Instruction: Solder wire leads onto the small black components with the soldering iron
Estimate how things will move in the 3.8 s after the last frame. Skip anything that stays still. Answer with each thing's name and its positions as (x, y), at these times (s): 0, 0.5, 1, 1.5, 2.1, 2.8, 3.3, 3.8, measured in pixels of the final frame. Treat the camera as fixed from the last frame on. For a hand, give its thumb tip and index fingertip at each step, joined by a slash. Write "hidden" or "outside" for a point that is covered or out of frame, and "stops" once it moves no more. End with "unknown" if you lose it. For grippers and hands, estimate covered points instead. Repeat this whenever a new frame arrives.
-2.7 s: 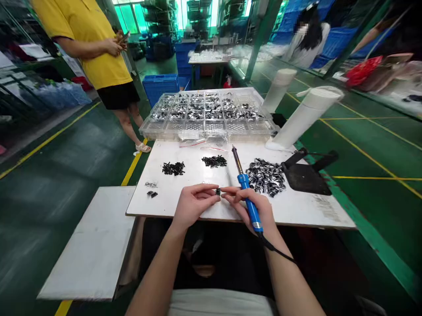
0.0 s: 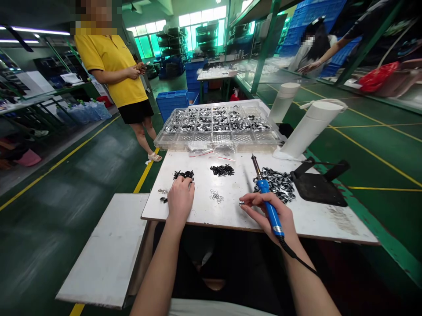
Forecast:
blue soldering iron: (266, 194) (266, 194) (267, 181) (250, 182) (246, 184) (245, 184) stops
small black component: (242, 203) (242, 203) (240, 187) (228, 192) (226, 193) (224, 194) stops
left hand: (192, 183)/(194, 183) (190, 180)/(193, 184) (207, 181)/(208, 184) (227, 196)/(225, 193) (224, 196)/(227, 195) (225, 196)/(223, 192) (224, 197)/(220, 193) (225, 198)/(219, 193)
right hand: (245, 207)/(254, 206) (245, 206)/(253, 206) (242, 190)/(253, 187) (230, 190)/(238, 186) (228, 192)/(234, 188) (227, 194)/(233, 190) (227, 197)/(231, 193) (227, 198)/(230, 193)

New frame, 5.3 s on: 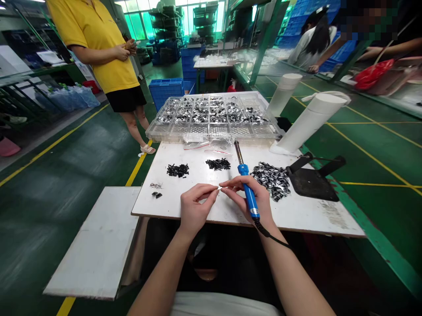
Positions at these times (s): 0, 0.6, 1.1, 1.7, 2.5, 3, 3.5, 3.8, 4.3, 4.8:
blue soldering iron: (246, 178) (241, 181) (241, 181) (273, 174) (280, 178) (274, 181) stops
right hand: (224, 189)/(229, 185) (220, 195)/(224, 190) (221, 192)/(225, 187) (272, 170)/(261, 156) (299, 160)/(277, 176) (284, 163)/(268, 179) (281, 164)/(265, 179) stops

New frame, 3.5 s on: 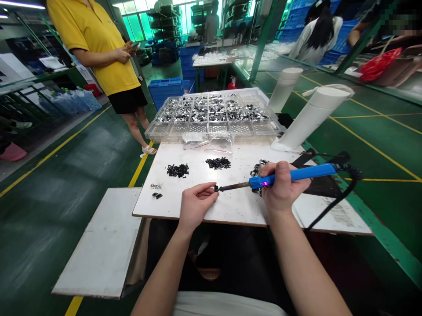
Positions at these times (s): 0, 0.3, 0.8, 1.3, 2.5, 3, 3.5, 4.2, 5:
left hand: (220, 193)/(217, 183) (220, 193)/(218, 183) (219, 192)/(216, 183) (219, 192)/(216, 183) (212, 189)/(216, 181) stops
right hand: (280, 162)/(264, 177) (279, 162)/(264, 177) (281, 162)/(264, 177) (278, 163)/(262, 177) (276, 169)/(262, 180) (272, 170)/(259, 179) (271, 170)/(258, 180) (271, 170)/(258, 180) (277, 169)/(263, 180)

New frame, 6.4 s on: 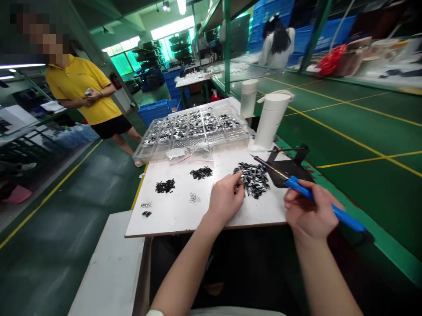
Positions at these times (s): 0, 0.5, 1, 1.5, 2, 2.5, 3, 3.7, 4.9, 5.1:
blue soldering iron: (303, 190) (287, 188) (280, 189) (278, 189) (279, 189) (275, 189) (239, 188) (222, 191) (218, 189) (218, 189)
small black and silver component: (144, 213) (150, 212) (156, 211) (163, 210) (190, 213) (190, 213) (190, 213) hidden (197, 204) (198, 206)
left hand: (241, 186)/(248, 175) (148, 205)/(151, 204) (144, 216)/(149, 210) (163, 211)/(167, 208) (178, 201)/(180, 200) (190, 200)/(192, 200) (190, 200)/(191, 201) (196, 213)/(195, 204) (201, 207)/(202, 198) (200, 207)/(198, 197)
right hand: (315, 187)/(298, 183) (291, 186)/(286, 181) (282, 186)/(280, 183) (278, 184)/(276, 180) (273, 186)/(274, 181) (267, 187)/(270, 179) (231, 192)/(226, 183) (207, 204)/(212, 202) (202, 203)/(211, 199) (202, 204)/(210, 198)

